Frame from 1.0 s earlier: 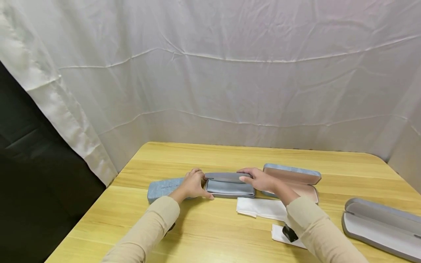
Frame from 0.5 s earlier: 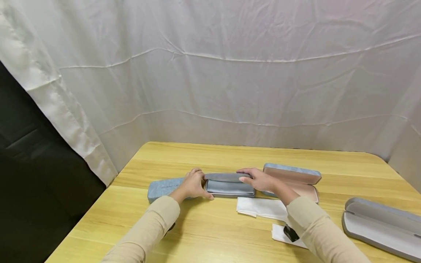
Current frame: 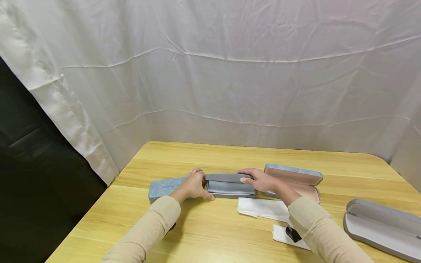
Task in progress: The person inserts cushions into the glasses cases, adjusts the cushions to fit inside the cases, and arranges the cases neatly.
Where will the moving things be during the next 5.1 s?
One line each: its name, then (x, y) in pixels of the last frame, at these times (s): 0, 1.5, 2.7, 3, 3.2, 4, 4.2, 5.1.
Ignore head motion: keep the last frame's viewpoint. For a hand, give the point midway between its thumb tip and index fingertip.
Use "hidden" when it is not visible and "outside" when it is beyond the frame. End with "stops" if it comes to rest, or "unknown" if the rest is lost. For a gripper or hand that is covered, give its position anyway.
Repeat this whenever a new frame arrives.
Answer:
left hand: (212, 187) (211, 186) (213, 179) (219, 184) (224, 189) (242, 205) (246, 204) (244, 202)
right hand: (240, 175) (240, 178) (246, 178) (254, 183) (260, 188) (276, 207) (280, 208) (288, 209)

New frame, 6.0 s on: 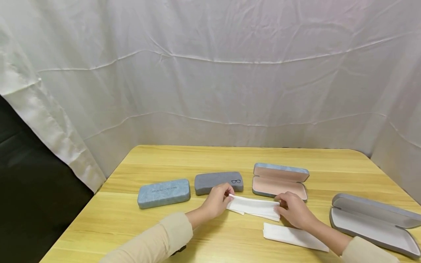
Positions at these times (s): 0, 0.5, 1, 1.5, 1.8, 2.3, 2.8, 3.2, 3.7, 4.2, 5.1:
folded white cloth with uneven edge: (254, 207) (254, 206) (258, 197) (268, 189) (273, 187) (279, 185) (282, 186) stops
left hand: (235, 196) (234, 195) (237, 190) (246, 181) (251, 179) (257, 177) (260, 178) (260, 178) (258, 177) (256, 174) (260, 186)
right hand: (275, 205) (279, 205) (283, 192) (293, 184) (299, 183) (304, 183) (307, 184) (305, 186) (303, 188) (308, 185) (300, 168)

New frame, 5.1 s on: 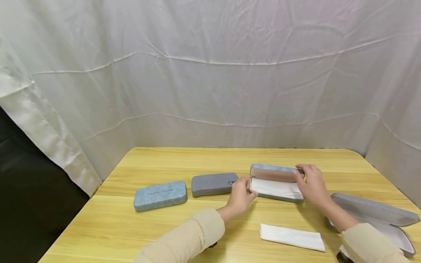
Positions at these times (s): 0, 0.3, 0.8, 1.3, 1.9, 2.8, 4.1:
blue glasses case with pink lining: (277, 183) (276, 182) (277, 183) (278, 188) (278, 191) stops
folded white cloth with uneven edge: (276, 189) (276, 189) (276, 189) (278, 195) stops
left hand: (257, 187) (259, 186) (261, 187) (261, 196) (259, 198) (257, 201) (257, 202)
right hand: (296, 168) (294, 168) (295, 170) (296, 174) (298, 177) (293, 180) (293, 180)

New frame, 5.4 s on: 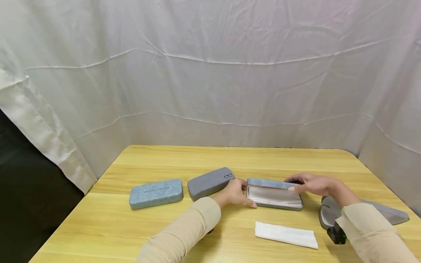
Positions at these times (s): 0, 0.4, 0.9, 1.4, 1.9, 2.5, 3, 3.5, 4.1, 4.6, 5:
blue glasses case with pink lining: (274, 194) (274, 194) (274, 194) (274, 194) (274, 194) (274, 194) (272, 193) (268, 188) (264, 184) stops
left hand: (251, 198) (252, 199) (252, 198) (251, 199) (251, 199) (252, 199) (252, 197) (250, 188) (244, 189) (245, 198) (252, 213)
right hand: (287, 185) (288, 186) (287, 188) (286, 191) (285, 192) (285, 192) (284, 192) (280, 187) (277, 183) (278, 183) (284, 208)

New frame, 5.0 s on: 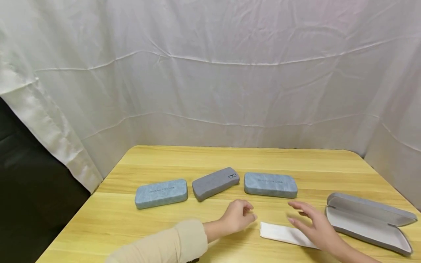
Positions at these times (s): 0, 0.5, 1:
left hand: (257, 214) (264, 225) (267, 228)
right hand: (289, 209) (307, 227) (308, 231)

